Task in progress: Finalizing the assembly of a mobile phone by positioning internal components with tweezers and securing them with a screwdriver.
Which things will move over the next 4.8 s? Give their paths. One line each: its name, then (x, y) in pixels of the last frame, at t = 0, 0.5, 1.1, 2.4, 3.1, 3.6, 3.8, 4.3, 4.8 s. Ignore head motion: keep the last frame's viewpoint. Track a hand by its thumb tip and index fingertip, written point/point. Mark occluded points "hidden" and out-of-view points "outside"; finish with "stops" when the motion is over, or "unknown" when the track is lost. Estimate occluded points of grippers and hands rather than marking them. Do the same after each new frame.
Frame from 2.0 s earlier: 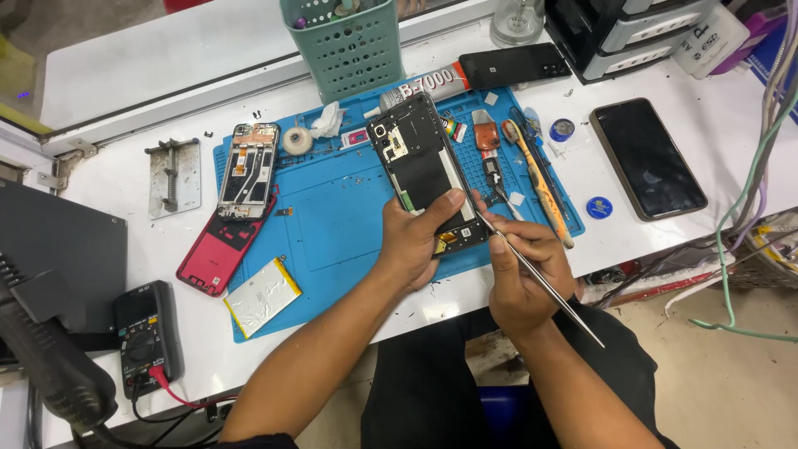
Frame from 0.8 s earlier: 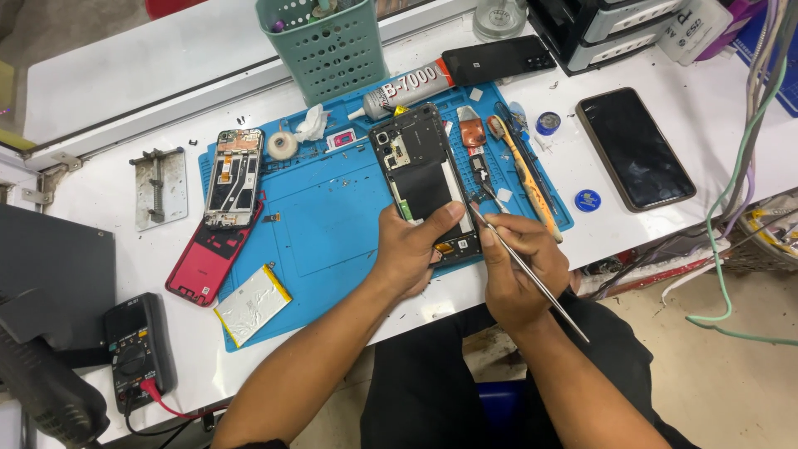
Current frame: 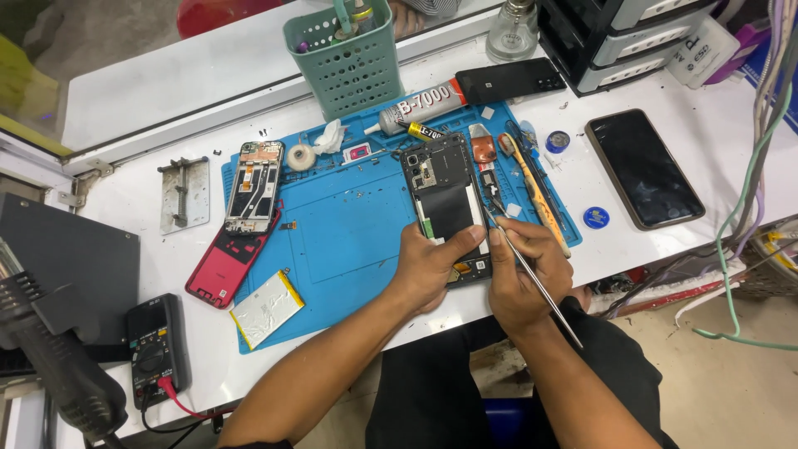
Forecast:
black phone with exposed internals: (446, 210) (444, 205) (457, 214) (465, 222) stops
long metal tweezers: (537, 282) (533, 283) (544, 278) (549, 295) (546, 296) (559, 301) (552, 294) (566, 294) (670, 296)
left hand: (482, 225)/(474, 216) (479, 220)/(469, 213) (492, 230)/(484, 218) (499, 246)/(492, 234) (499, 245)/(492, 235) (497, 243)/(489, 234) (499, 246)/(492, 235) (502, 249)/(495, 234) (493, 251)/(495, 229)
right hand: (497, 227)/(506, 240) (497, 230)/(503, 245) (507, 226)/(514, 239) (514, 237)/(521, 255) (508, 243)/(521, 256) (517, 248)/(528, 262) (515, 243)/(526, 260) (527, 246)/(540, 260) (614, 262)/(601, 237)

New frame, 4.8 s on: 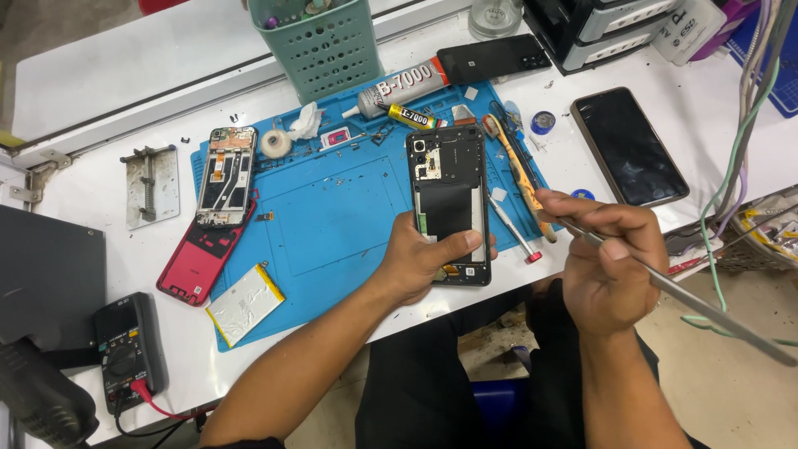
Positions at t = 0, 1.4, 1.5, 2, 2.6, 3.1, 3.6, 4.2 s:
black phone with exposed internals: (449, 205) (469, 217) (469, 217) (475, 218) (466, 209) (450, 196) (460, 195) (436, 172)
long metal tweezers: (661, 282) (570, 251) (561, 252) (538, 242) (624, 181) (605, 191) (595, 192) (597, 202)
left hand: (480, 238)/(481, 215) (499, 247)/(491, 236) (498, 247)/(492, 237) (496, 251)/(493, 236) (485, 242)/(477, 221) (433, 198)/(453, 191) (445, 203)/(459, 202) (432, 196)/(447, 183)
right hand: (604, 247)/(590, 222) (503, 231)/(512, 218) (508, 221)/(512, 216) (526, 213)/(518, 227) (583, 213)/(608, 204) (618, 220)/(618, 188) (611, 219)/(615, 193) (491, 249)/(498, 236)

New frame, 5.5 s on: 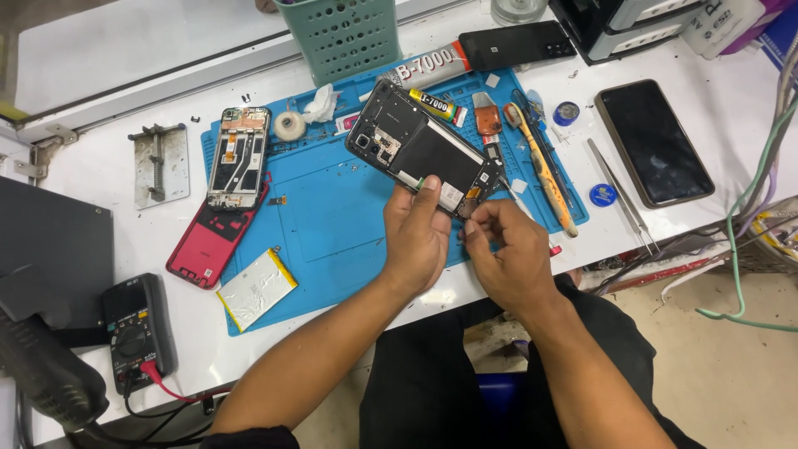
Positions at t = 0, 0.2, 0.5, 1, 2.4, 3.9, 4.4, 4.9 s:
black phone with exposed internals: (423, 150) (420, 150) (416, 148) (420, 153) (428, 154) (436, 163) (451, 170) (496, 225)
left hand: (434, 177)/(442, 152) (435, 175)/(442, 155) (435, 175)/(441, 159) (439, 178)/(445, 169) (439, 184)/(450, 166) (447, 175)/(462, 182) (450, 190)/(460, 186) (481, 236)/(461, 244)
right hand: (473, 221)/(473, 219) (464, 219)/(469, 211) (463, 215)/(462, 211) (462, 219)/(470, 222) (490, 219)/(488, 223) (493, 228)/(486, 238) (451, 317)/(483, 332) (555, 146)/(541, 108)

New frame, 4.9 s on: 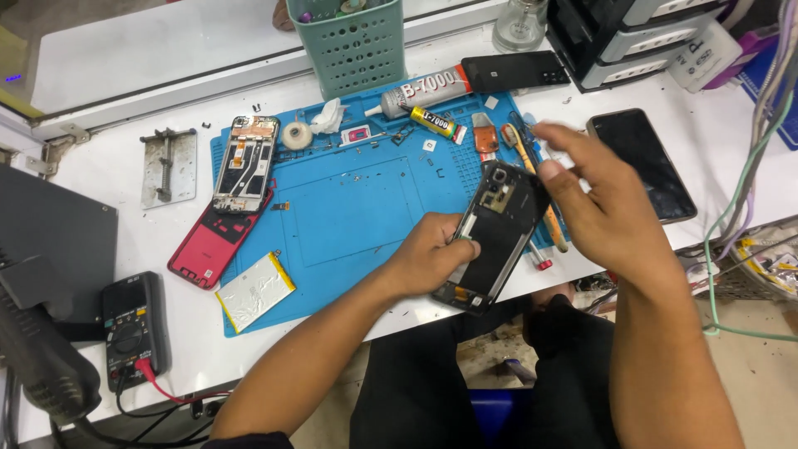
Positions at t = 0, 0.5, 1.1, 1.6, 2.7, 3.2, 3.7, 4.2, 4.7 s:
black phone with exposed internals: (491, 237) (480, 184) (441, 221) (422, 226) (409, 239) stops
silver screwdriver with red cap: (534, 249) (534, 249) (534, 249) (534, 249) (525, 232) (546, 237) (502, 258) (529, 217) (496, 224)
left hand: (476, 247)/(457, 253) (424, 183)/(470, 168) (465, 261)/(470, 185) (452, 259)/(452, 190) (443, 267)/(437, 205) unknown
right hand: (547, 164)/(535, 129) (555, 183)/(539, 176) (496, 205)/(484, 202) (529, 254)/(548, 251) (554, 265)/(558, 280) (568, 260)/(573, 265) (517, 264)/(505, 263) (531, 208)/(555, 198) (504, 214)/(513, 191)

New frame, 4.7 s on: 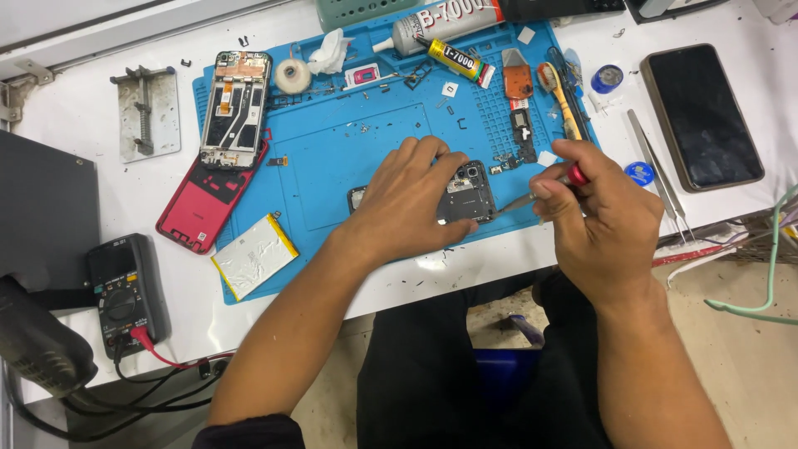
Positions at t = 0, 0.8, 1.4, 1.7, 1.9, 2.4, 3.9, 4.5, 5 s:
silver screwdriver with red cap: (540, 192) (512, 188) (517, 189) (513, 193) (515, 185) (514, 196) (530, 192) (532, 189) (544, 183)
left hand: (475, 227)/(466, 159) (479, 231)/(457, 167) (467, 228)/(463, 167) (465, 227)/(464, 166) (465, 228)/(462, 165) (477, 227)/(484, 202) (483, 229)/(486, 211) (480, 230)/(482, 201) (486, 228)/(486, 214)
right hand: (544, 177)/(557, 149) (490, 198)/(518, 153) (501, 194)/(521, 150) (501, 205)/(515, 154) (506, 195)/(515, 150) (504, 205)/(524, 152) (515, 204)/(544, 145) (520, 202)/(556, 138) (531, 195)/(579, 133)

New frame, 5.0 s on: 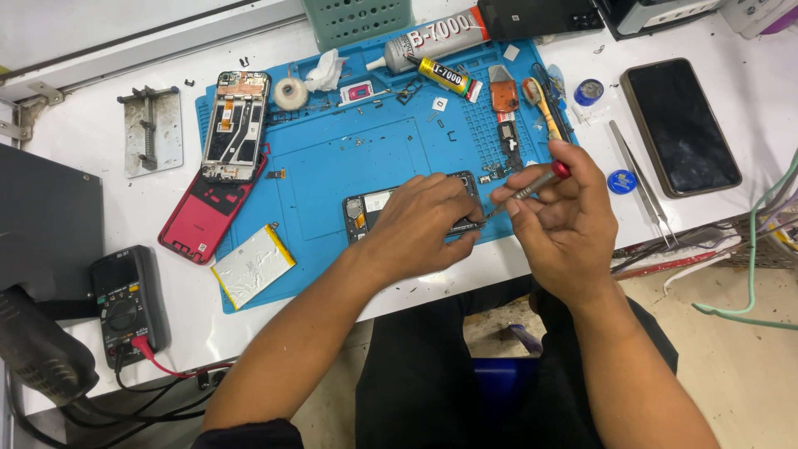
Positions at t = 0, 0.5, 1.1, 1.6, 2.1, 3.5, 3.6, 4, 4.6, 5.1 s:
silver screwdriver with red cap: (525, 191) (526, 183) (501, 187) (514, 181) (507, 184) (504, 182) (498, 185) (508, 181) (512, 180) (516, 179)
left hand: (473, 236)/(473, 222) (451, 196)/(452, 192) (337, 131)/(345, 126) (330, 139)/(330, 133) (413, 147)/(415, 147) (398, 163)/(407, 153) (405, 163)/(411, 154) (435, 176)/(435, 163) (462, 206)/(470, 193) (464, 194)/(471, 185)
right hand: (513, 203)/(554, 144) (515, 193)/(561, 136) (487, 192)/(515, 147) (498, 192)/(531, 141) (486, 196)/(515, 148) (492, 193)/(504, 151) (488, 196)/(497, 151) (490, 196)/(512, 142) (503, 187)/(518, 146) (507, 186)/(529, 140)

